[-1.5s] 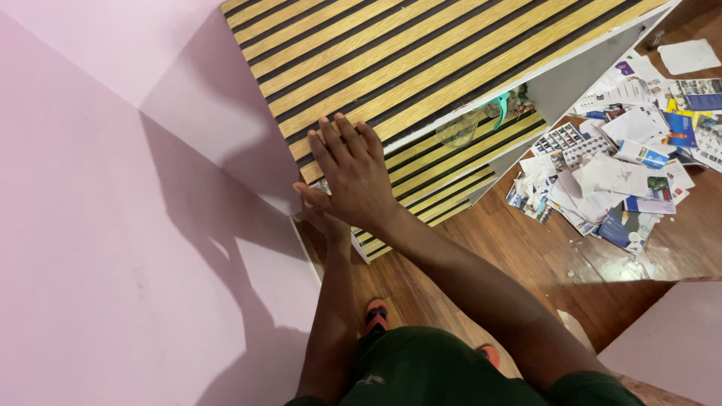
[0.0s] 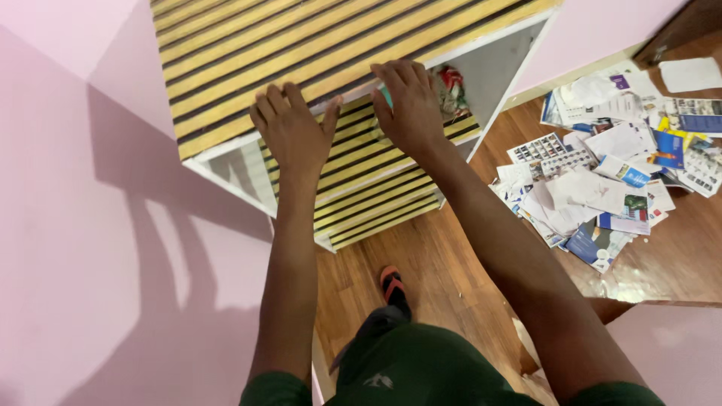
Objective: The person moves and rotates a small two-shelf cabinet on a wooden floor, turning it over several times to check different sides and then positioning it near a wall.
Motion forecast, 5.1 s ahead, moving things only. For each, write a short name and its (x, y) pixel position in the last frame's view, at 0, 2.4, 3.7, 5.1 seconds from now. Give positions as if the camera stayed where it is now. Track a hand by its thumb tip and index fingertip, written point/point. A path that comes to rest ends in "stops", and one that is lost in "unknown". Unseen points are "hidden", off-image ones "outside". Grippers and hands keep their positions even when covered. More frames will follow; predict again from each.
yellow and black striped shelf cabinet: (344, 96) (411, 33) (450, 365) (450, 365)
left hand: (337, 98)/(287, 85) (383, 65)/(370, 14) (394, 254)/(398, 234) outside
right hand: (376, 90)/(377, 65) outside (458, 315)/(467, 308) outside

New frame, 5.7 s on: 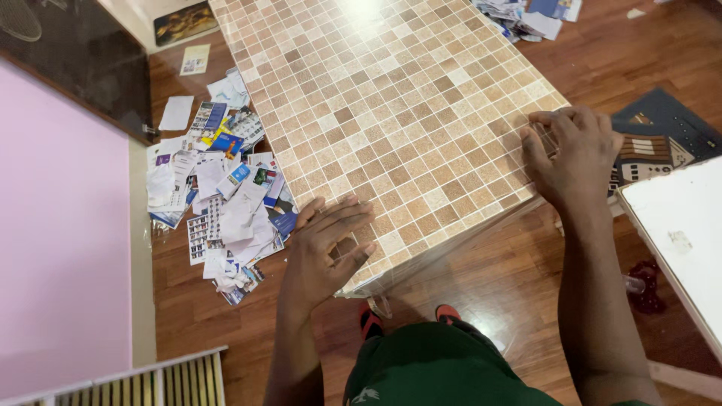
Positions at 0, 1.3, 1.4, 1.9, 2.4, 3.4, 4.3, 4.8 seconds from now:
brown tile-patterned shelf cabinet: (389, 130) (407, 132) (400, 137) (387, 147) (372, 158) (308, 208) (314, 204) (328, 217)
left hand: (375, 245)/(371, 217) (375, 154)/(313, 139) (373, 153)/(310, 139) (371, 164)/(303, 155) (413, 198)/(339, 222) (398, 265)/(351, 312) (408, 257)/(361, 294) (401, 293)/(363, 326)
right hand: (525, 135)/(535, 122) (518, 103)/(537, 76) (523, 103)/(540, 76) (512, 113)/(530, 81) (499, 86)/(500, 52) (409, 116)/(395, 89) (397, 113)/(392, 96) (419, 148)/(406, 126)

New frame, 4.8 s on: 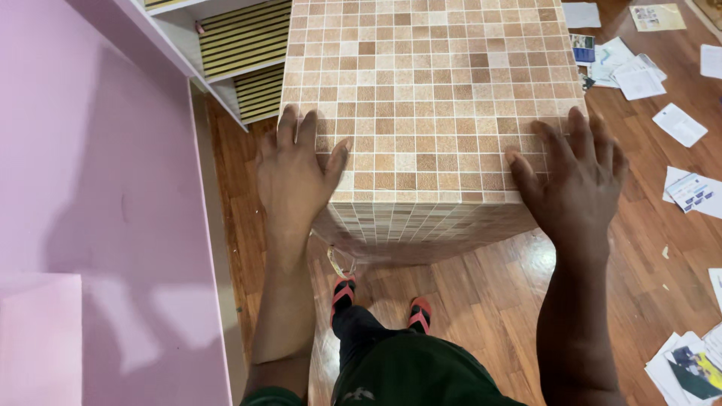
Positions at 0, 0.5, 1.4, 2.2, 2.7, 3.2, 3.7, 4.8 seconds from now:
brown tile-patterned shelf cabinet: (429, 124) (428, 121) (449, 100) (415, 157) (434, 192) (433, 204) (424, 192) (403, 140)
left hand: (343, 146)/(310, 113) (360, 166)/(327, 139) (331, 129)/(332, 132) (283, 135)/(290, 142) (341, 140)/(291, 107) (337, 108)/(293, 100) (319, 142)/(258, 124) (336, 207)/(331, 197)
right hand: (515, 158)/(543, 132) (521, 166)/(510, 170) (517, 172)/(511, 185) (442, 240)/(445, 246) (473, 237)/(500, 212) (479, 231)/(504, 193) (498, 220)/(508, 183) (490, 156)/(485, 148)

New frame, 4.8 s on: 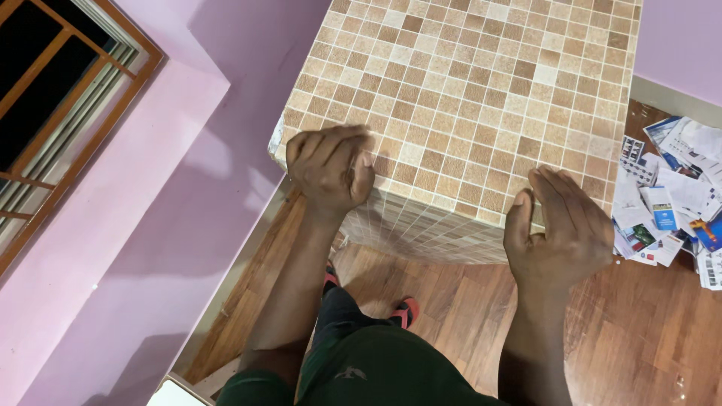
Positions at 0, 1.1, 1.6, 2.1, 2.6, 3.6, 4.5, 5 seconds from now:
brown tile-patterned shelf cabinet: (463, 124) (422, 146) (403, 162) (385, 181) (377, 182) (360, 138) (360, 103) (365, 80)
left hand: (364, 146)/(367, 138) (292, 85)/(297, 98) (297, 76)/(292, 92) (334, 79)/(305, 38) (329, 58)/(296, 35) (272, 85)/(252, 64) (266, 101)/(282, 90) (264, 116)/(278, 103)
right hand: (533, 191)/(534, 181) (387, 222)/(390, 217) (386, 219)/(389, 219) (384, 232)/(415, 207) (375, 230)/(415, 201) (416, 179)/(428, 167) (451, 156)/(445, 174) (451, 168)/(448, 186)

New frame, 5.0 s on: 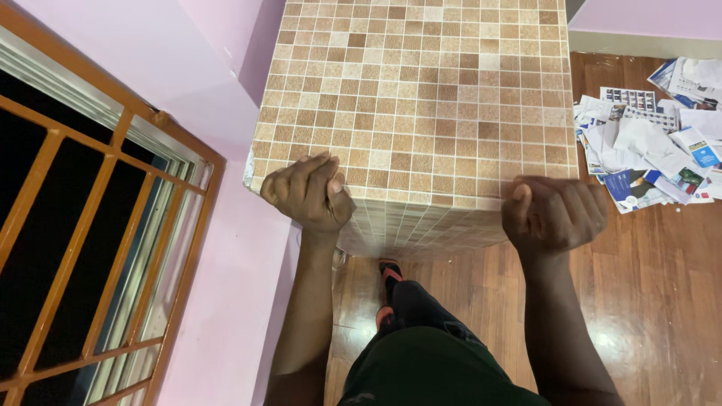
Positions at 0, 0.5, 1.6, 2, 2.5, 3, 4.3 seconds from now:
brown tile-patterned shelf cabinet: (417, 118) (413, 111) (373, 88) (371, 96) (376, 109) (403, 114) (406, 101)
left hand: (331, 178)/(334, 160) (337, 145)/(339, 132) (316, 137)/(320, 124) (313, 129)/(315, 124) (301, 107)/(276, 100) (327, 113)/(288, 95) (330, 127)/(331, 122)
right hand: (527, 178)/(524, 194) (534, 131)/(532, 152) (493, 141)/(495, 154) (490, 154)/(488, 156) (508, 151)/(505, 155) (563, 132)/(550, 136) (552, 138)/(538, 146)

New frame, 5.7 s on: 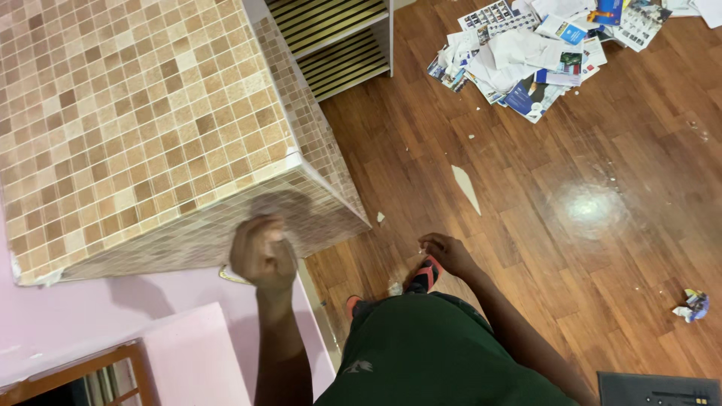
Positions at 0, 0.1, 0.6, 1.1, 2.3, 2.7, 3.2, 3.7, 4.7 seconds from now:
yellow and black striped shelf cabinet: (336, 39) (336, 39) (336, 39) (336, 39) (336, 39) outside outside outside outside
left hand: (273, 227)/(279, 218) (367, 201)/(363, 202) (407, 152)/(400, 156) (420, 74)/(416, 76) outside outside outside outside outside
right hand: (425, 245)/(420, 238) (439, 238)/(434, 232) (458, 173)/(453, 173) (478, 59)/(474, 59) outside outside outside outside outside

